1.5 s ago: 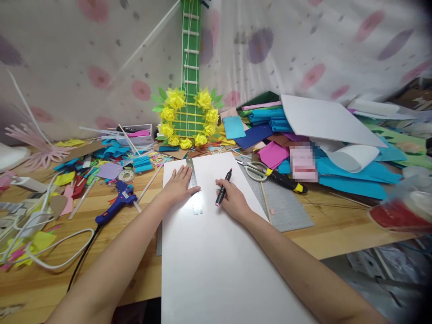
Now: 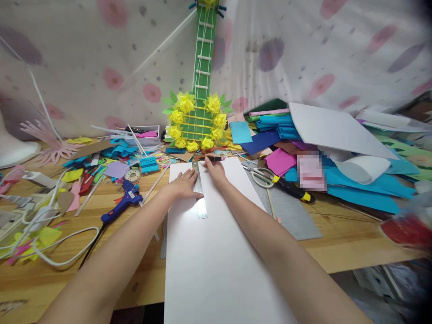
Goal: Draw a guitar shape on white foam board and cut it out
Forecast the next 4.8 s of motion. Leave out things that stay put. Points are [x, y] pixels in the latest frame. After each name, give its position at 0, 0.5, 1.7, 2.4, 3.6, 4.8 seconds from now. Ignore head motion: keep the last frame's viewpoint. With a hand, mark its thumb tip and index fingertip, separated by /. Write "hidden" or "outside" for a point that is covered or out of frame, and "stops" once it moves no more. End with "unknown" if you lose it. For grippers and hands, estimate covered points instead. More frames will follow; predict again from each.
black marker with pink end: [212, 158] [210, 161] [209, 163] [206, 165] [220, 164] [218, 177]
right hand: [205, 156]/[203, 156] [203, 160]/[201, 160] [202, 161]/[201, 160] [200, 164]/[200, 162] [210, 164]/[212, 166] [207, 178]/[207, 180]

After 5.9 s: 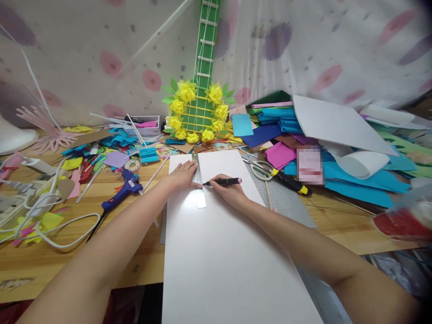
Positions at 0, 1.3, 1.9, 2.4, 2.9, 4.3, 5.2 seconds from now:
black marker with pink end: [223, 182] [226, 194] [220, 174] [212, 154] hidden [245, 165] [239, 179]
short metal ruler: [198, 181] [198, 181] [198, 181] [198, 181] [198, 181] [196, 181] [191, 196]
left hand: [203, 187]/[198, 165] [203, 188]/[197, 165] [203, 188]/[198, 165] [202, 189]/[198, 165] [202, 188]/[198, 165] [201, 197]/[197, 172] [200, 223]/[196, 184]
right hand: [212, 182]/[211, 185] [213, 198]/[214, 201] [209, 175]/[211, 180] [205, 153]/[206, 160] unknown

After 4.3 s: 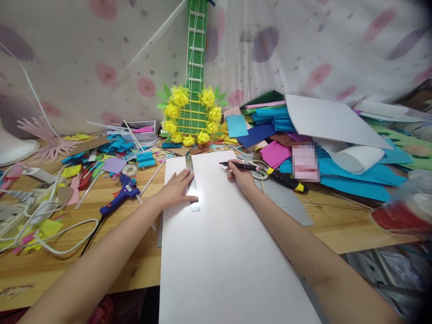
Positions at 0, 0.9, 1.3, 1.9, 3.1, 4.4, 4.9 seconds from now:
black marker with pink end: [239, 166] [233, 180] [231, 180] [228, 175] [228, 176] [218, 199] [220, 205]
short metal ruler: [192, 183] [187, 199] [193, 200] [193, 194] hidden [194, 195] [194, 195]
left hand: [197, 199]/[193, 174] [196, 224]/[192, 187] [202, 226]/[197, 188] [201, 220]/[197, 182] unknown
right hand: [229, 163]/[228, 162] [222, 177]/[218, 173] [222, 177]/[219, 173] [221, 173]/[218, 168] [220, 174]/[217, 170] [208, 197]/[206, 199] [208, 204]/[208, 210]

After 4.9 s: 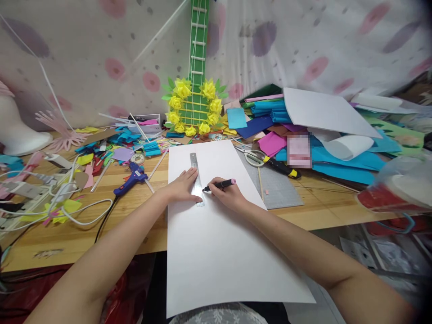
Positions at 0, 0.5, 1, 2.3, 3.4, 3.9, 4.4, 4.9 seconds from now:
black marker with pink end: [219, 185] [220, 185] [219, 181] [220, 175] [232, 173] [235, 170] [229, 154] [223, 161]
short metal ruler: [196, 179] [196, 179] [196, 179] hidden [191, 184] [198, 178] [221, 161] [217, 163]
right hand: [209, 184]/[209, 190] [210, 186]/[211, 192] [209, 185]/[210, 190] [210, 174]/[209, 177] [222, 170]/[220, 169] [226, 165]/[224, 161] [222, 159]/[224, 153] [220, 165]/[217, 156]

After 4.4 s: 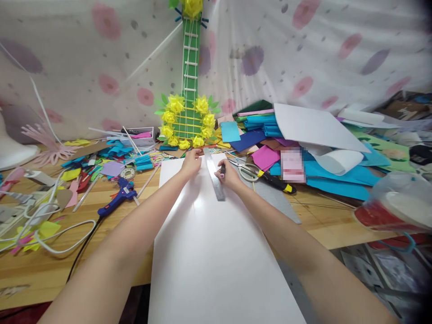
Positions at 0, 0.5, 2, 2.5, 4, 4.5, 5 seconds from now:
black marker with pink end: [223, 169] [217, 177] [212, 175] [212, 171] [207, 185] [204, 182] [206, 186]
short metal ruler: [215, 176] [211, 178] [207, 179] [206, 180] [203, 181] stops
left hand: [199, 159]/[202, 151] [171, 175]/[180, 171] [199, 180]/[205, 180] [230, 195]/[224, 181] [196, 158]/[198, 156] [185, 168]/[189, 160] [184, 167]/[190, 157]
right hand: [216, 175]/[218, 168] [214, 180]/[211, 171] [211, 179]/[206, 174] [215, 175]/[207, 171] [200, 190]/[201, 178] [198, 189]/[198, 178] [200, 194]/[199, 182]

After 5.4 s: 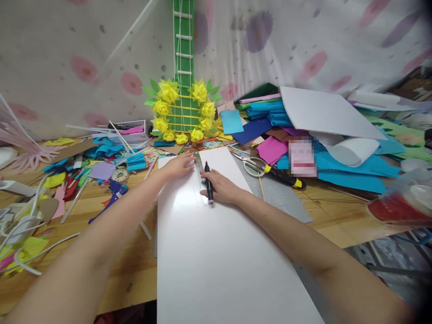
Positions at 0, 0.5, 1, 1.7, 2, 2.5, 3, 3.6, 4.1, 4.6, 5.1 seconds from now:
black marker with pink end: [209, 184] [211, 182] [239, 167] [237, 169] [236, 168] [237, 168] [238, 167] [216, 147] [211, 149] [211, 149] [213, 152]
left hand: [193, 168]/[196, 158] [204, 177]/[200, 160] [207, 182]/[201, 160] stops
right hand: [202, 194]/[200, 180] [204, 191]/[203, 175] [231, 162]/[232, 162] [227, 165]/[229, 164] [227, 165]/[230, 164] [229, 164]/[230, 163] [229, 164]/[230, 163] [211, 141]/[207, 147] [203, 147]/[203, 149] [203, 146]/[204, 150] [205, 150]/[206, 155]

